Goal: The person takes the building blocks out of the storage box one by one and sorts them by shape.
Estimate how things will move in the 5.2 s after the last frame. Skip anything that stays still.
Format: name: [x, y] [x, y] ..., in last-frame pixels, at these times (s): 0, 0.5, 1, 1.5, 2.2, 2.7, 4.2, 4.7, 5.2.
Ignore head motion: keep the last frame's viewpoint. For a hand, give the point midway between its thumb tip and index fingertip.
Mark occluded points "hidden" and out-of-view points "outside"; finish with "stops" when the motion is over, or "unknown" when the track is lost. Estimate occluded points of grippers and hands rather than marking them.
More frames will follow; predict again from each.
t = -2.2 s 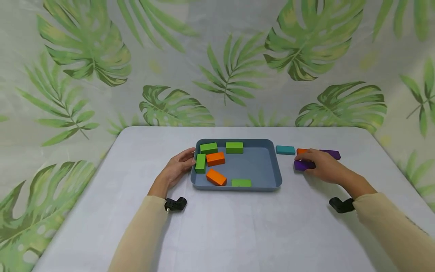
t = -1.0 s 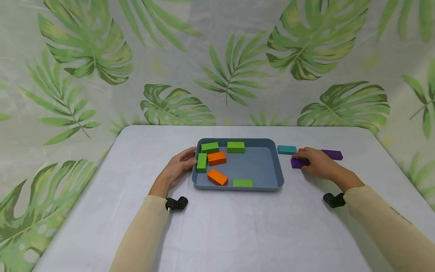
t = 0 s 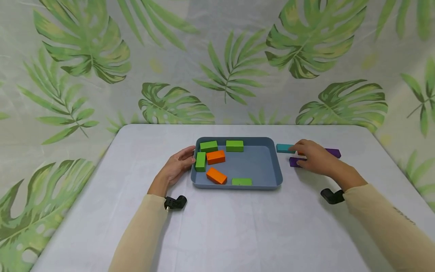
flat green block: [242, 181] [242, 181] [241, 181] [239, 178] [238, 177] [239, 176] [317, 154] [331, 162] [329, 164]
right hand: [293, 157] [250, 171] [241, 180] [240, 178] [238, 178] [240, 176] [314, 156] [326, 161] [325, 164]

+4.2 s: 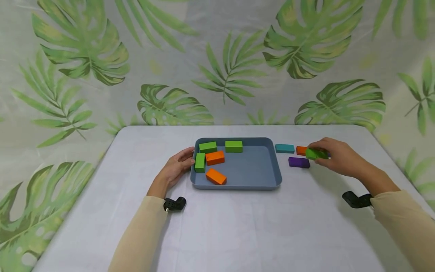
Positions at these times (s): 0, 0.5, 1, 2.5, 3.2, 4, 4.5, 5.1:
flat green block: [316, 154] [330, 161] [328, 163] stops
right hand: [313, 156] [325, 161] [324, 164] [322, 165] [323, 162] [269, 157] [233, 166] [217, 174]

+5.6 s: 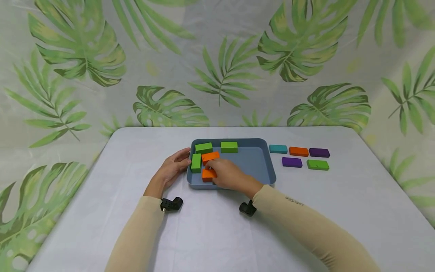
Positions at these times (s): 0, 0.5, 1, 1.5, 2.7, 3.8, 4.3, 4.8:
thick orange block: [211, 175] [210, 176] [210, 175] [229, 164] [301, 163] [288, 176] [288, 174] [287, 172]
right hand: [212, 173] [210, 175] [210, 175] [227, 164] [298, 164] [286, 175] [284, 172] [283, 172]

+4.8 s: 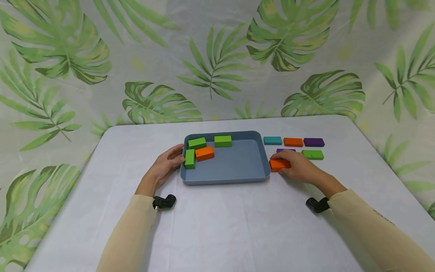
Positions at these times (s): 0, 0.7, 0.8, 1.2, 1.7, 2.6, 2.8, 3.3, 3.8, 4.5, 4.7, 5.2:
right hand: [278, 164] [277, 159] [276, 154] [252, 143] [228, 145] [225, 143] [225, 142] [225, 141] [224, 143] [224, 143] [225, 143] [228, 136]

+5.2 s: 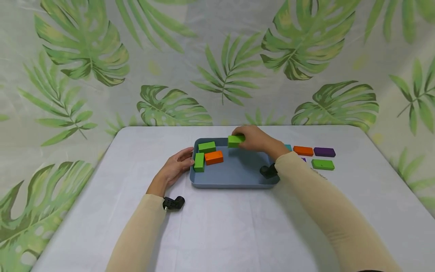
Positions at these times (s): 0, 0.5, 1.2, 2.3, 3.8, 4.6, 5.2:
thick green block: [237, 141] [268, 140] [321, 161] [317, 175] stops
right hand: [238, 141] [269, 141] [320, 163] [316, 174] [298, 151] [226, 148] [217, 149]

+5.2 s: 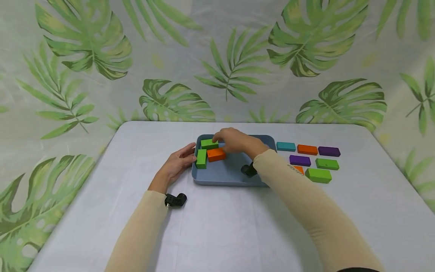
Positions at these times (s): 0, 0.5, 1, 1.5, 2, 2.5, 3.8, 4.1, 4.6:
thick orange block: [216, 154] [216, 154] [216, 154] [217, 154] [215, 152] [230, 145] [306, 155] [328, 163] [348, 170]
right hand: [220, 146] [221, 151] [220, 153] [221, 154] [217, 152] [231, 146] [303, 154] [325, 162] [345, 170]

